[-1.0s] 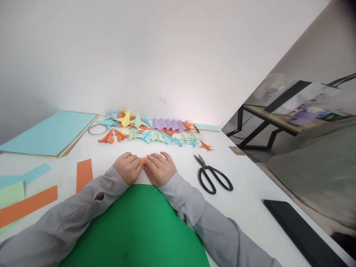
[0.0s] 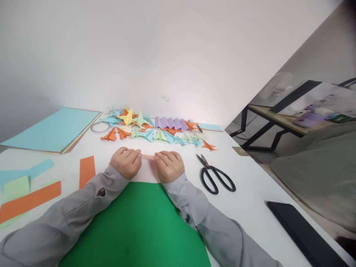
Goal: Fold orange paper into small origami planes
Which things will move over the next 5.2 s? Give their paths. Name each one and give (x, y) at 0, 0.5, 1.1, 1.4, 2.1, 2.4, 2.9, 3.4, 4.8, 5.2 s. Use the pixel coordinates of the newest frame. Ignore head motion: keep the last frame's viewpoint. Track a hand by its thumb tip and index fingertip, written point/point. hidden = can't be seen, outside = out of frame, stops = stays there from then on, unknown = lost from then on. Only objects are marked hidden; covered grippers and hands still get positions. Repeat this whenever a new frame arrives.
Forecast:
small folded orange paper: (147, 157) (150, 152) (152, 171) (151, 169) (153, 176) (150, 177) (152, 166) (148, 159) (150, 154) (149, 156)
left hand: (140, 157)/(142, 156) (136, 152)/(138, 145) (151, 162)/(149, 164) (151, 160)/(148, 165) (152, 164)/(148, 170) (149, 161)/(150, 165) (145, 159)/(150, 158) (146, 163)/(151, 164) (138, 159)/(142, 162) (135, 158)/(144, 154)
right hand: (158, 158)/(153, 158) (163, 157)/(158, 156) (154, 158)/(155, 160) (155, 158)/(155, 160) (156, 157)/(155, 161) (152, 160)/(152, 165) (155, 162)/(151, 158) (152, 163)/(149, 161) (162, 156)/(161, 148) (161, 157)/(157, 155)

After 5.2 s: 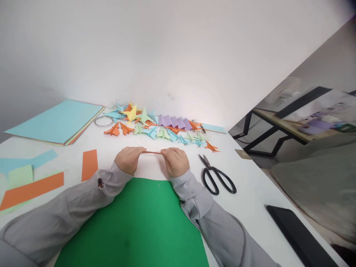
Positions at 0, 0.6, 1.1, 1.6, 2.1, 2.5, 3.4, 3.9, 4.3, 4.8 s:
left hand: (138, 153)/(148, 150) (144, 147)/(144, 144) (146, 146)/(146, 150) (152, 155)/(148, 157) (151, 153)/(147, 158) (151, 153)/(148, 155) (150, 155)/(151, 151) (153, 159)/(152, 157) (153, 158)/(151, 158) (152, 159)/(147, 151)
right hand: (164, 154)/(160, 152) (163, 149)/(163, 158) (159, 157)/(158, 155) (152, 159)/(157, 169) (159, 153)/(158, 167) (154, 161)/(157, 164) (157, 158)/(154, 155) (159, 155)/(155, 153) (158, 161)/(161, 152) (152, 163)/(158, 155)

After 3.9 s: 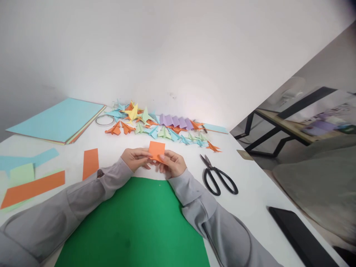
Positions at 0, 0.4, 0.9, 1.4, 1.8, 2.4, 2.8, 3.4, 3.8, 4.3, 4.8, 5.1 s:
small folded orange paper: (157, 151) (157, 152) (156, 158) (155, 165) (155, 165) (154, 165) (154, 165) (153, 167) stops
left hand: (154, 159)/(154, 156) (154, 157)/(153, 158) (154, 159)/(149, 151) (154, 161)/(152, 157) (155, 159)/(153, 156) (154, 159)/(152, 158) (154, 159)/(152, 158) (154, 160)/(151, 159) (155, 160)/(151, 159) (155, 162)/(153, 162) (158, 166)/(153, 162) (156, 163)/(149, 162)
right hand: (160, 155)/(156, 153) (159, 161)/(162, 152) (154, 163)/(159, 155) (156, 158)/(156, 158) (156, 158)/(158, 157) (157, 159)/(158, 158) (157, 159)/(158, 158) (156, 159)/(158, 159) (156, 160)/(159, 160) (155, 162)/(157, 161) (156, 163)/(159, 164) (156, 162)/(160, 163)

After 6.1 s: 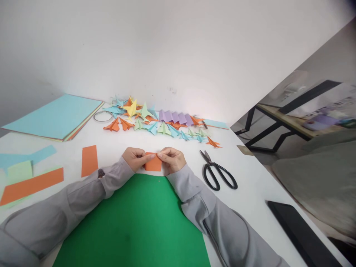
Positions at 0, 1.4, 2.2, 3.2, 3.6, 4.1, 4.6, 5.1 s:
small folded orange paper: (154, 162) (155, 157) (155, 153) (157, 162) (156, 164) (150, 170) (155, 165) (152, 176)
left hand: (156, 156)/(144, 164) (157, 157)/(139, 165) (156, 154)/(148, 162) (157, 158)/(141, 166) (152, 150)/(139, 161) (157, 156)/(149, 163) (156, 154)/(147, 165) (155, 167)/(150, 172)
right hand: (157, 154)/(161, 156) (160, 150)/(164, 153) (162, 149)/(165, 152) (158, 154)/(166, 167) (158, 156)/(167, 169) (150, 163)/(162, 173) (156, 156)/(165, 170) (152, 165)/(156, 168)

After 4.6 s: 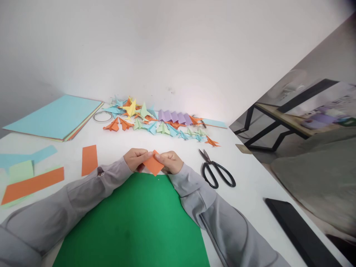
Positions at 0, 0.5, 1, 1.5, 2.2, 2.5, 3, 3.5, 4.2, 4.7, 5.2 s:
small folded orange paper: (154, 164) (151, 175) (153, 174) (159, 171) (150, 175) (149, 172) (148, 163) (149, 167) (147, 171) (144, 167) (144, 165)
left hand: (154, 153)/(146, 163) (154, 165)/(150, 170) (151, 164)/(148, 167) (146, 162)/(143, 167) (154, 164)/(150, 167) (152, 162)/(149, 165) (150, 156)/(147, 159) (153, 156)/(150, 158) (156, 159)/(147, 160) (156, 153)/(145, 157) (152, 145)/(143, 156)
right hand: (155, 155)/(164, 168) (151, 163)/(155, 167) (155, 163)/(156, 166) (161, 159)/(162, 162) (155, 165)/(156, 167) (158, 164)/(157, 166) (161, 157)/(162, 160) (151, 162)/(156, 166) (148, 162)/(153, 169) (145, 159)/(158, 167) (146, 157)/(159, 166)

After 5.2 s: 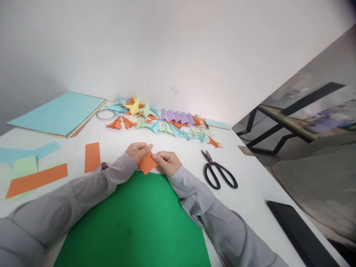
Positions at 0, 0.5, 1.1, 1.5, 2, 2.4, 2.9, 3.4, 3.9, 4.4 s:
small folded orange paper: (147, 163) (152, 166) (157, 166) (158, 162) (154, 163) (152, 171) (148, 162) (151, 155) (156, 159) (156, 160)
left hand: (156, 144)/(146, 154) (158, 156)/(152, 158) (160, 155)/(147, 162) (157, 149)/(141, 160) (159, 152)/(150, 157) (160, 158)/(150, 161) (156, 147)/(145, 154) (152, 144)/(148, 149) (157, 152)/(153, 152) (157, 154)/(152, 154)
right hand: (150, 156)/(162, 165) (157, 149)/(160, 163) (158, 148)/(161, 161) (160, 148)/(162, 160) (155, 153)/(156, 163) (152, 161)/(153, 166) (154, 155)/(168, 167) (152, 155)/(151, 161) (158, 150)/(157, 154) (158, 150)/(158, 156)

